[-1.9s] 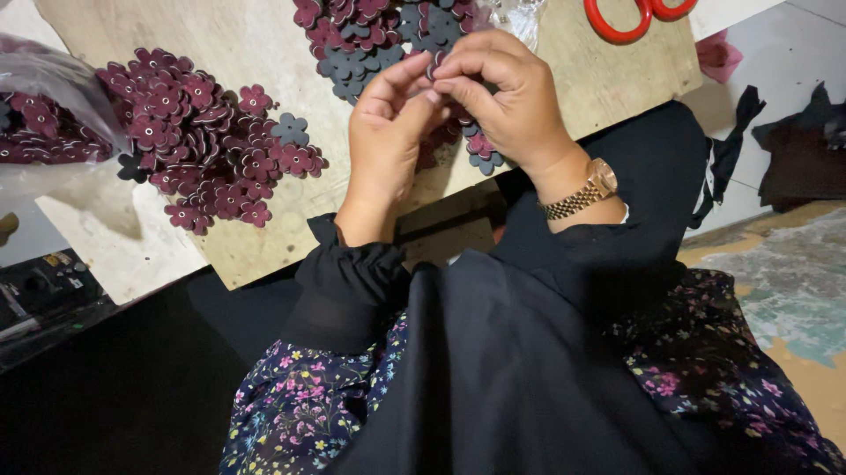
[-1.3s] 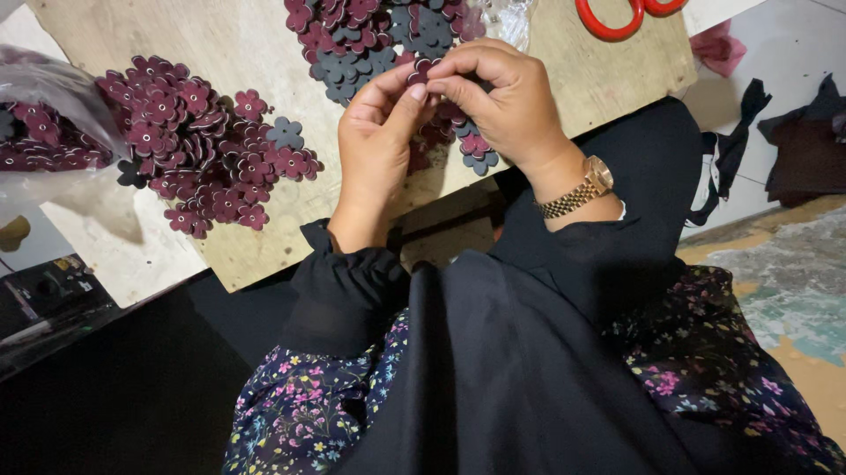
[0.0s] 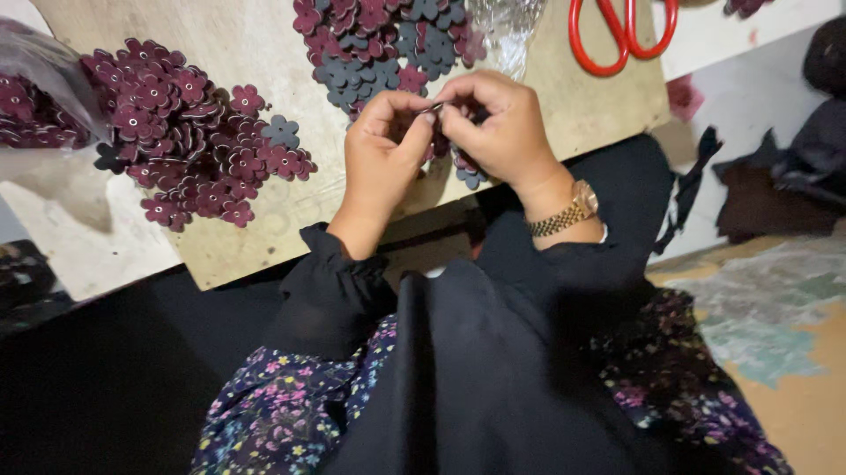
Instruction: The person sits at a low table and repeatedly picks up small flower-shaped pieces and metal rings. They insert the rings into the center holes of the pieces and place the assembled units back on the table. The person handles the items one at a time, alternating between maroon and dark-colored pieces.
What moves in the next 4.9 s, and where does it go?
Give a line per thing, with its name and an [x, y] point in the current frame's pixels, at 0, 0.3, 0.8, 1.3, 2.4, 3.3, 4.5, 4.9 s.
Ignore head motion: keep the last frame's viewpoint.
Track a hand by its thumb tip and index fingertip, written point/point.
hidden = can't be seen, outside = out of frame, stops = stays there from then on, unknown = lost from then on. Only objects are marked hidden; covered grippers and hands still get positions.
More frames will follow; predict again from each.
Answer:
maroon flower piece: [432, 108] [408, 92] [308, 111] [283, 107] stops
dark brown flower piece: hidden hidden hidden hidden [418, 45] [430, 58] [430, 53] [446, 61]
left hand: [429, 115]/[429, 107] [408, 99]/[404, 90] [303, 112]/[301, 104] [397, 69]/[391, 38] [407, 57]/[410, 46] [414, 73]/[426, 59] [412, 75]/[423, 47] [428, 85]/[433, 58]
right hand: [445, 109]/[446, 101] [533, 13]/[536, 2] [523, 2]/outside outside [437, 55]/[438, 43] [439, 63]/[442, 57] outside [457, 49]/[463, 45]

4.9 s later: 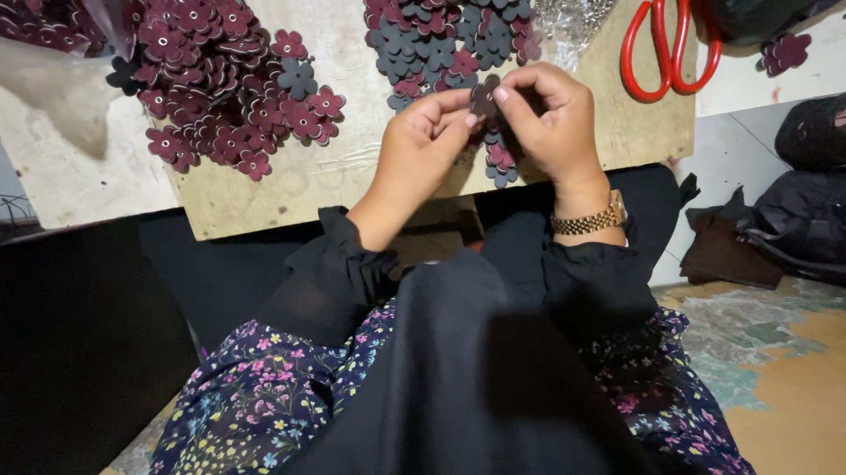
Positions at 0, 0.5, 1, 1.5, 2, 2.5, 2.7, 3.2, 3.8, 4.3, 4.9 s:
dark brown flower piece: [486, 98] [582, 36] [729, 73] [733, 105] [691, 142] stops
maroon flower piece with gray back: [520, 126] [520, 126] [520, 126] [520, 126] [520, 126] [520, 126] [520, 126] [520, 126] [520, 126] [520, 137] [543, 135]
dark maroon flower piece: [788, 53] [788, 53] [788, 53] [788, 53] [788, 53] [795, 74] [797, 70] [803, 61] [814, 68] [834, 98] [834, 98]
left hand: [469, 118]/[477, 94] [448, 119]/[386, 42] [446, 107]/[386, 38] [442, 89]/[396, 28] [436, 94]/[399, 34] [437, 94]/[401, 38] [435, 87]/[400, 31] [432, 84]/[399, 26] [432, 84]/[399, 27] [442, 113]/[453, 62] [465, 144]/[478, 118]
right hand: [502, 91]/[506, 88] [598, 55]/[593, 49] [732, 94]/[725, 82] [760, 102]/[745, 114] [567, 111]/[576, 107] [794, 76]/[823, 49] [776, 63]/[792, 36] [805, 60]/[821, 32] [804, 69]/[828, 48] [518, 136]/[516, 105] [560, 143]/[558, 118]

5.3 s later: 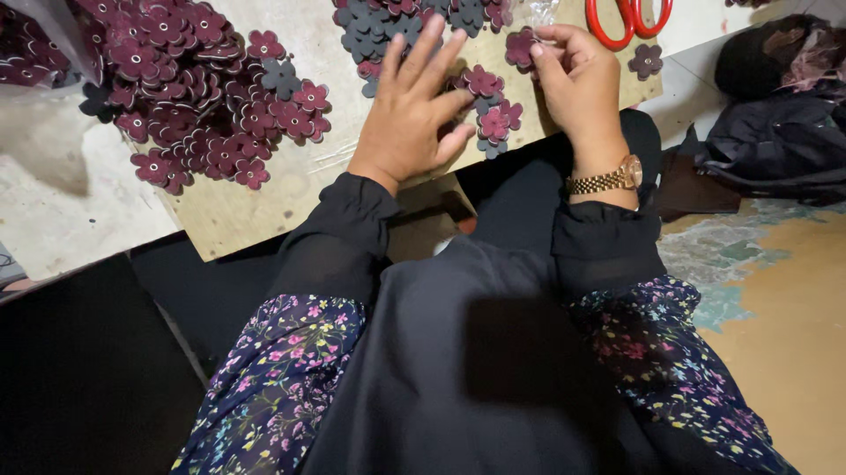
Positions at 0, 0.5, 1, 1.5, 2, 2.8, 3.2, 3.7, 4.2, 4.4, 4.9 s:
maroon flower piece: hidden [459, 78] [492, 52] [480, 62] stops
maroon flower piece: hidden hidden hidden hidden [442, 75] [393, 37] [420, 61] [436, 71] [450, 77] [448, 73] [444, 87]
left hand: [466, 130]/[465, 103] [447, 100]/[442, 80] [451, 109]/[457, 76] [458, 116]/[450, 94] [449, 81]/[431, 81] [391, 52]/[377, 15] [410, 73]/[415, 62] [434, 87]/[440, 79] [442, 91]/[451, 83] [438, 91]/[444, 82] [431, 95]/[435, 84]
right hand: [536, 49]/[536, 33] [477, 106]/[478, 66] [508, 61]/[509, 60] [568, 50]/[570, 39] [529, 39]/[538, 30] [521, 7]/outside [461, 70]/[467, 63] [449, 79]/[447, 62] [462, 82]/[468, 73] [457, 89]/[458, 77] [465, 89]/[465, 74]

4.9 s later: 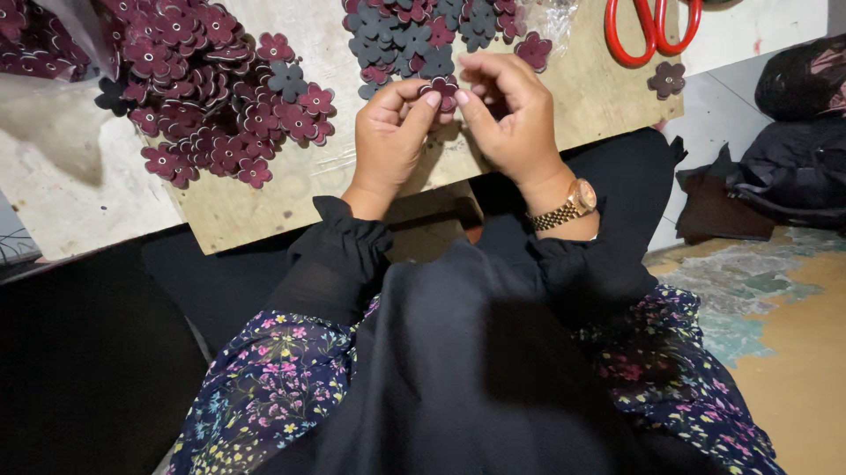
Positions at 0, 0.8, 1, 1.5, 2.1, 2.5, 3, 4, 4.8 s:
maroon flower piece: [442, 92] [268, 84] [274, 87] [289, 95] [289, 95] [289, 95] [289, 95] hidden hidden
maroon flower piece: hidden [418, 114] [418, 114] [424, 113] [432, 86] [444, 91] [432, 96] [387, 95] hidden
left hand: [431, 99]/[437, 89] [286, 97]/[265, 66] [375, 98]/[362, 73] [423, 113]/[416, 106] [424, 100]/[428, 80] [428, 103]/[433, 86] [424, 106]/[394, 52] [388, 96]/[382, 46] [376, 103]/[366, 83]
right hand: [463, 96]/[463, 80] [546, 32]/outside [538, 23]/[538, 1] [518, 29]/[524, 22] [438, 104]/[435, 92] [445, 98]/[448, 84] [440, 107]/[441, 97] [484, 75]/[477, 72] [540, 12]/[545, 4]

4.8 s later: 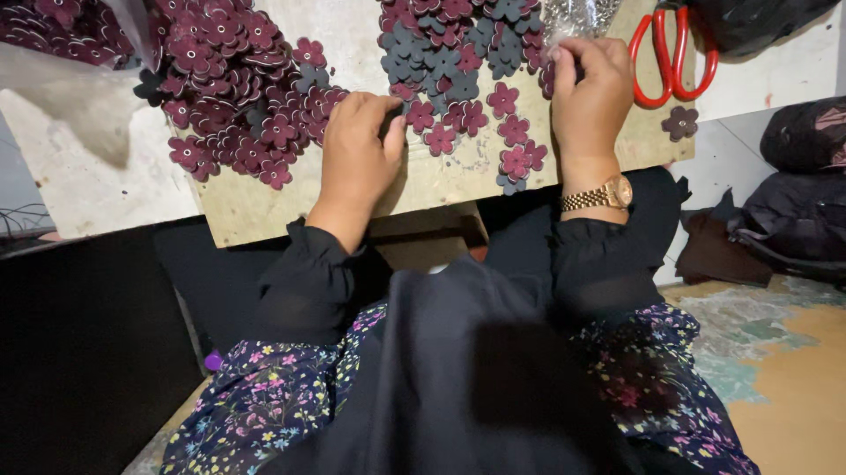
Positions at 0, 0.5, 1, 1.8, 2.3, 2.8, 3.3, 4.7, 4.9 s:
maroon flower piece: [420, 116] [422, 121] [440, 112] [454, 117] [455, 124] [459, 125] [456, 123] [339, 98] hidden
left hand: [403, 119]/[396, 101] [421, 124]/[409, 119] [428, 120]/[423, 104] [440, 129]/[447, 117] [444, 134]/[451, 125] [449, 132]/[448, 112] [445, 132]/[441, 103] [335, 132]/[337, 98] [364, 126]/[354, 94]
right hand: [561, 52]/[567, 45] [569, 59]/[576, 56] [578, 62]/[580, 55] [458, 132]/[468, 120] [462, 132]/[476, 101] [465, 136]/[473, 104] [468, 134]/[478, 109] [567, 51]/[571, 34] [561, 54]/[563, 33]

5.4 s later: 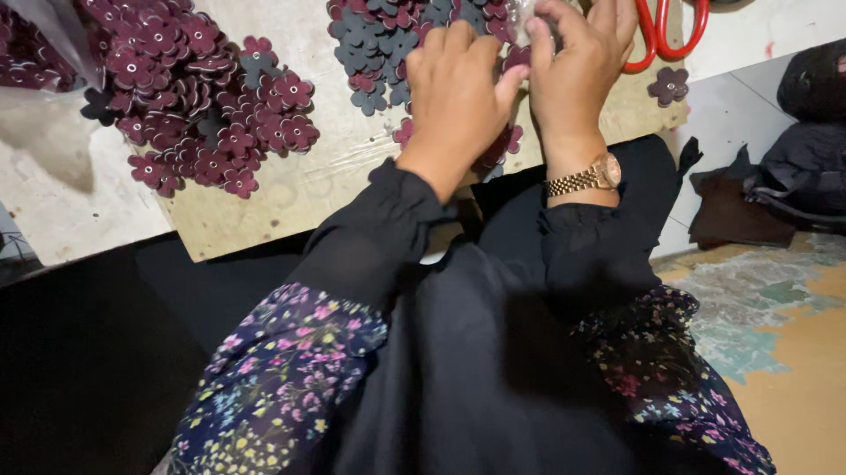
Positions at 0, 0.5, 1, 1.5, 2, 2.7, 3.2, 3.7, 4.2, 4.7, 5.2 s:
maroon flower piece with gray back: [517, 61] [517, 61] [518, 69] [471, 47] [444, 61] [457, 60] [392, 95] [219, 145] hidden hidden hidden
maroon flower piece with gray back: [369, 99] [369, 99] [369, 99] [369, 99] [369, 99] [369, 99] [369, 99] [369, 99] [369, 99] [359, 99] [403, 103]
left hand: [520, 74]/[499, 49] [512, 76]/[497, 39] [507, 73]/[503, 58] [471, 57]/[479, 46] [463, 67]/[471, 60] [466, 74]/[475, 62] [409, 100]/[407, 93] [249, 136]/[234, 126] [374, 122]/[363, 95] [359, 107]/[350, 103] [379, 117]/[382, 104]
right hand: [535, 27]/[540, 13] [541, 16]/[548, 15] [537, 37]/[541, 28] [481, 66]/[493, 56] [474, 74]/[479, 66] [481, 69]/[501, 33] [462, 90]/[460, 74] [535, 26]/[529, 1] [529, 17]/[533, 11] [497, 37]/[502, 33] [415, 122]/[414, 107]

